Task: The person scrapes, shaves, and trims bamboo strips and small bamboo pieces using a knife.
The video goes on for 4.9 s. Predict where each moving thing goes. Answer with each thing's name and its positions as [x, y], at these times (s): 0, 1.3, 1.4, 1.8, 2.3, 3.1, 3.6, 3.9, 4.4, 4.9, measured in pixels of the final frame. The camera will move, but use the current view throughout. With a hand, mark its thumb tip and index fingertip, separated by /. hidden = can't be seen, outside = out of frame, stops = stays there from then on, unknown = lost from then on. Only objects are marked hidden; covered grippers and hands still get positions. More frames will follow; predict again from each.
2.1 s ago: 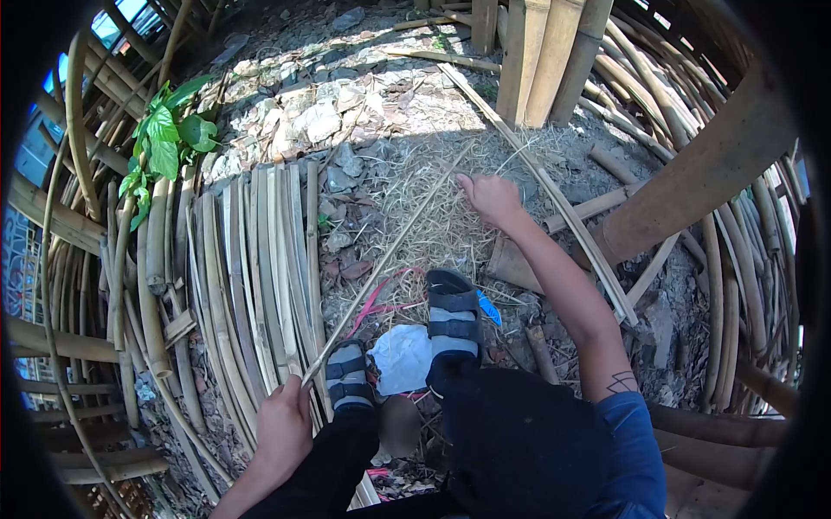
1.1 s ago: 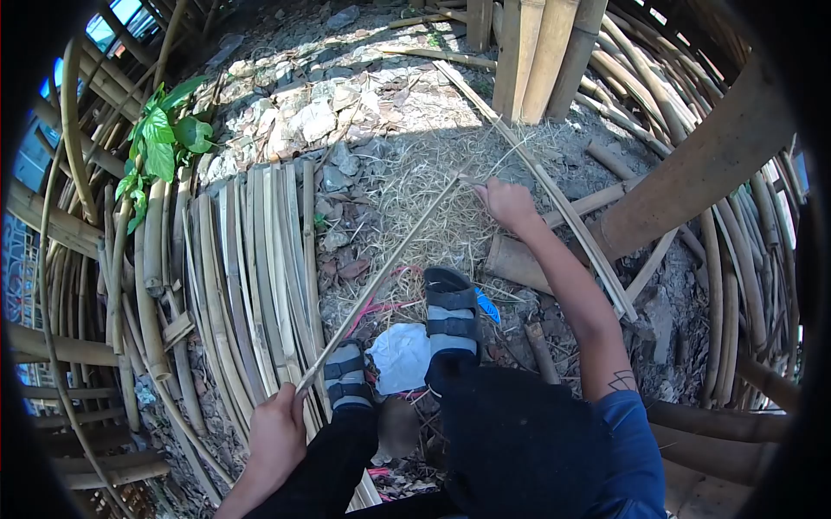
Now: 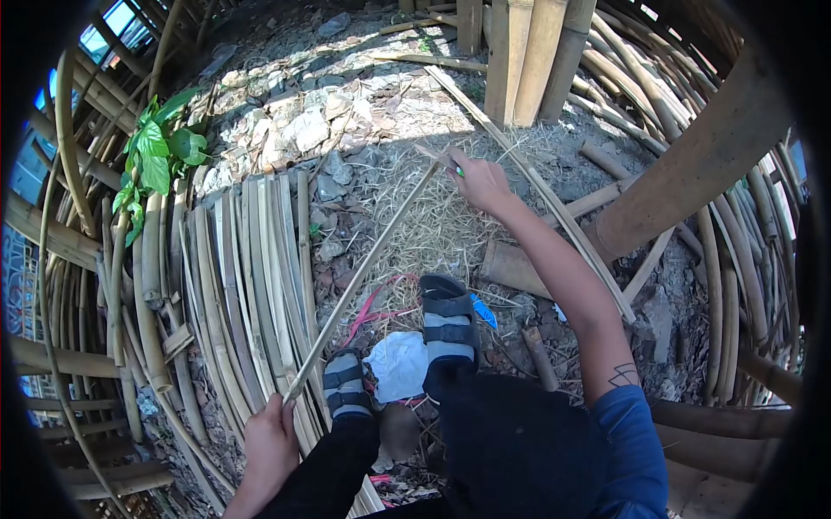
long flat bamboo strip: [362, 270] [368, 291] [370, 289] [371, 289] [364, 286] [357, 279] [323, 266] [319, 322] [325, 283] [335, 238]
green-handled knife: [447, 162] [452, 180] [458, 175] [454, 176] [453, 167] [487, 153] [401, 228] [370, 234] [396, 141] [398, 120]
left hand: [289, 404]/[283, 417] [294, 404]/[283, 418] [293, 407]/[283, 420] [295, 406]/[286, 419] [294, 407]/[287, 419] [289, 406]/[283, 418] [284, 371]/[289, 393] [262, 338]/[319, 373] [255, 378]/[310, 394] [295, 384]/[305, 403]
right hand: [454, 172]/[451, 157] [462, 190]/[470, 183] [467, 186]/[475, 179] [463, 187]/[473, 182] [457, 177]/[466, 174] [480, 154]/[495, 162] [376, 247]/[380, 255] [350, 243]/[364, 261] [377, 145]/[388, 162] [390, 129]/[396, 151]

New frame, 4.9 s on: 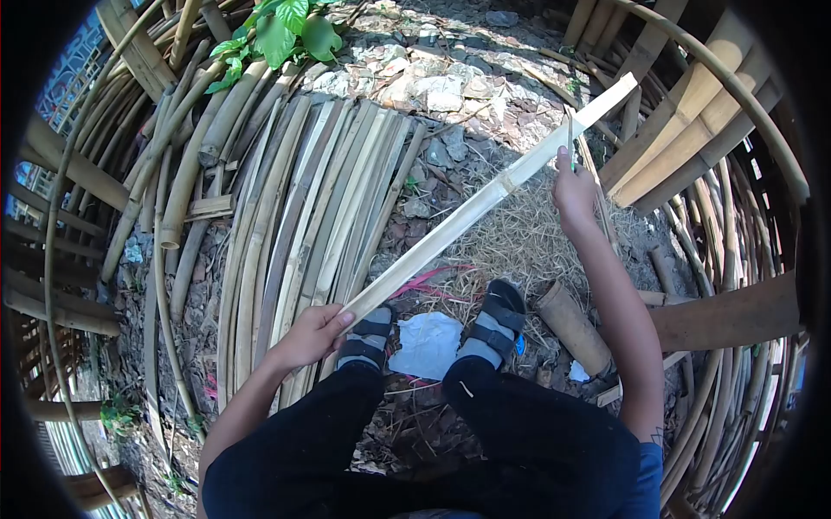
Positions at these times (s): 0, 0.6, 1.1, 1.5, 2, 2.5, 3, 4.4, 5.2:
long flat bamboo strip: [474, 208] [471, 224] [461, 245] stops
green-handled knife: [571, 149] [416, 280] [453, 253] [470, 244] [458, 244] [477, 234] [479, 239] [459, 254] [432, 276]
left hand: [353, 316]/[349, 338] [373, 320]/[359, 334] [367, 324]/[352, 337] [369, 323]/[354, 336] [368, 318]/[351, 331] [367, 316]/[352, 325] [364, 317]/[350, 325] [366, 324]/[363, 313] [363, 325]/[360, 317]
right hand: [561, 151]/[553, 171] [423, 292]/[441, 291] [458, 261]/[471, 273] [472, 249]/[483, 258] [463, 253]/[472, 265] [482, 240]/[491, 258] [491, 250]/[486, 269] [465, 264]/[472, 272] [451, 274]/[463, 283]

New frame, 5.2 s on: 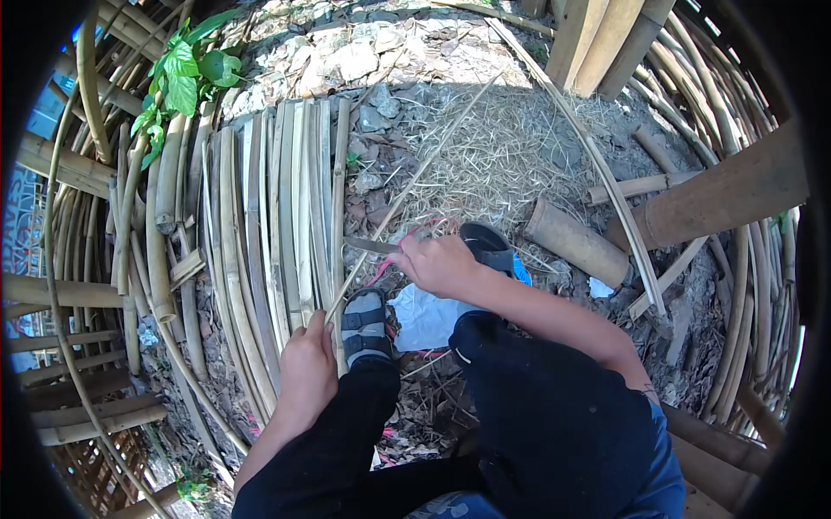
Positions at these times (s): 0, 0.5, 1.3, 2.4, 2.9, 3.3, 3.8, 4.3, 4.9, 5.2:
long flat bamboo strip: [400, 200] [398, 201] [392, 198] [386, 206] [387, 211] stops
green-handled knife: [386, 249] [422, 193] [415, 193] [389, 224] [388, 240] [377, 246] [417, 200] [412, 199] [403, 209] [429, 191]
left hand: [328, 328]/[324, 321] [329, 331]/[326, 328] [327, 329]/[323, 337] [327, 339]/[323, 351] [329, 343]/[326, 357] [331, 347]/[330, 365] [331, 344]/[329, 363] [331, 345]/[326, 360] [332, 341]/[331, 359] [330, 354]/[335, 371]
right hand: [403, 240]/[424, 243] [424, 201]/[447, 204] [414, 202]/[440, 217] [398, 231]/[420, 230] [396, 251]/[420, 245] [382, 259]/[410, 252] [416, 209]/[444, 212] [414, 201]/[436, 222] [402, 219]/[430, 224] [424, 209]/[452, 212]

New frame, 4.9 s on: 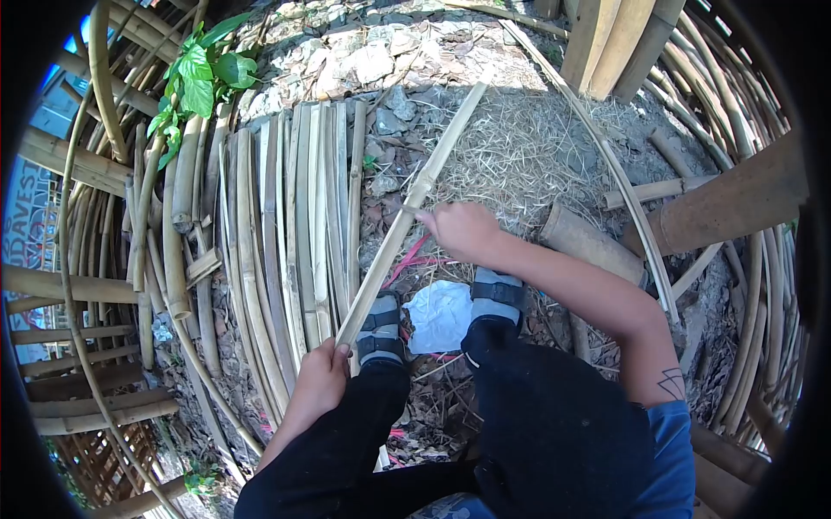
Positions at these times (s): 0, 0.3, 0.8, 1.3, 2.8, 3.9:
green-handled knife: [418, 213] [444, 195] [394, 250] [432, 191] [418, 211] [418, 179]
left hand: [345, 342]/[344, 360] [342, 354]/[347, 372] [342, 350]/[344, 367] [340, 348]/[335, 363] [340, 350]/[337, 361] [333, 345]/[326, 358]
right hand: [417, 222]/[445, 227] [439, 212]/[467, 215] [402, 258]/[434, 259] [404, 249]/[437, 247] [426, 213]/[439, 212] [439, 197]/[441, 198]

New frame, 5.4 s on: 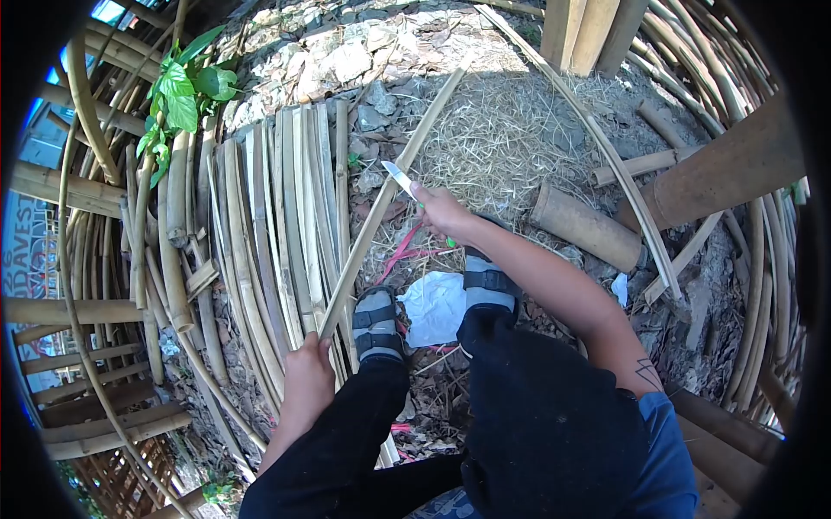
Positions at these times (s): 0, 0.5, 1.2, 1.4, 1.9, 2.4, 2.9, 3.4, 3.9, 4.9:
green-handled knife: [408, 186] [404, 172] [405, 182] [405, 189] [388, 225] [402, 185] [426, 137] [401, 205] [401, 191] [519, 84]
left hand: [326, 340]/[320, 353] [328, 339]/[323, 351] [330, 341]/[325, 352] [333, 343]/[327, 353] [334, 343]/[329, 355] [336, 344]/[330, 355] [333, 347]/[329, 359] [335, 344]/[336, 369] [334, 346]/[335, 370] [323, 363]/[325, 384]
right hand: [414, 185]/[420, 213] [413, 173]/[428, 193] [413, 184]/[420, 212] [414, 190]/[421, 219] [396, 231]/[413, 242] [408, 194]/[429, 192] [429, 146]/[455, 144] [410, 207]/[434, 204] [408, 196]/[434, 188] [526, 87]/[548, 100]

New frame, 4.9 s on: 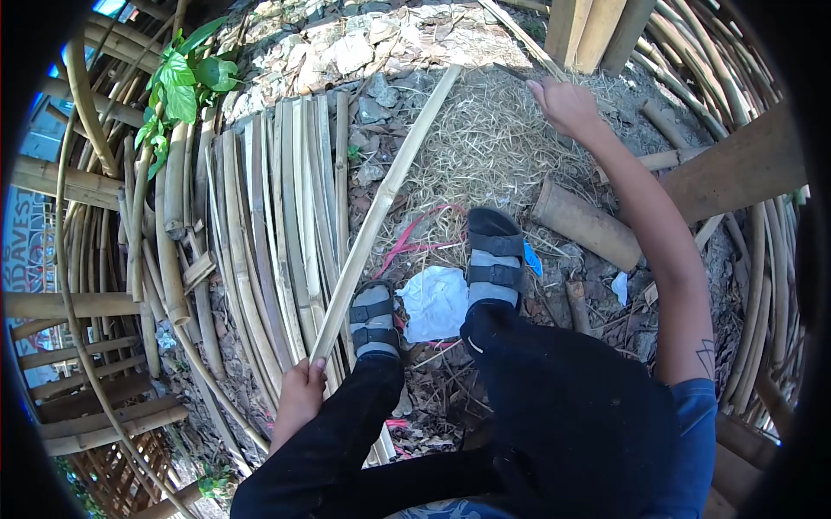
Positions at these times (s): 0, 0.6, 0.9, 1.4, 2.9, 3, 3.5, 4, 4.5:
long flat bamboo strip: [378, 210] [386, 213] [385, 214] [386, 213] [393, 224] [393, 226] [410, 197] stops
green-handled knife: [525, 79] [392, 214] [395, 206] [481, 128] [366, 273] [365, 275] [399, 240] [594, 191] [595, 216]
short thick wooden stick: [578, 309] [578, 309] [578, 309] [578, 309] [578, 309] [578, 309] [578, 309] [578, 309] [680, 239]
left hand: [321, 358]/[322, 379] [324, 359]/[331, 382] [329, 361]/[330, 387] [332, 365]/[334, 357] [338, 268]/[354, 289] [338, 268]/[355, 297] [417, 249]/[416, 246] [595, 203]/[588, 197] [606, 218]/[604, 206]
right hand: [531, 81]/[553, 96] [397, 223]/[424, 224] [400, 215]/[428, 214] [476, 139]/[496, 148] [402, 299]/[429, 272] [392, 308]/[420, 285] [436, 283]/[435, 250] [575, 335]/[598, 322] [655, 263]/[674, 246]

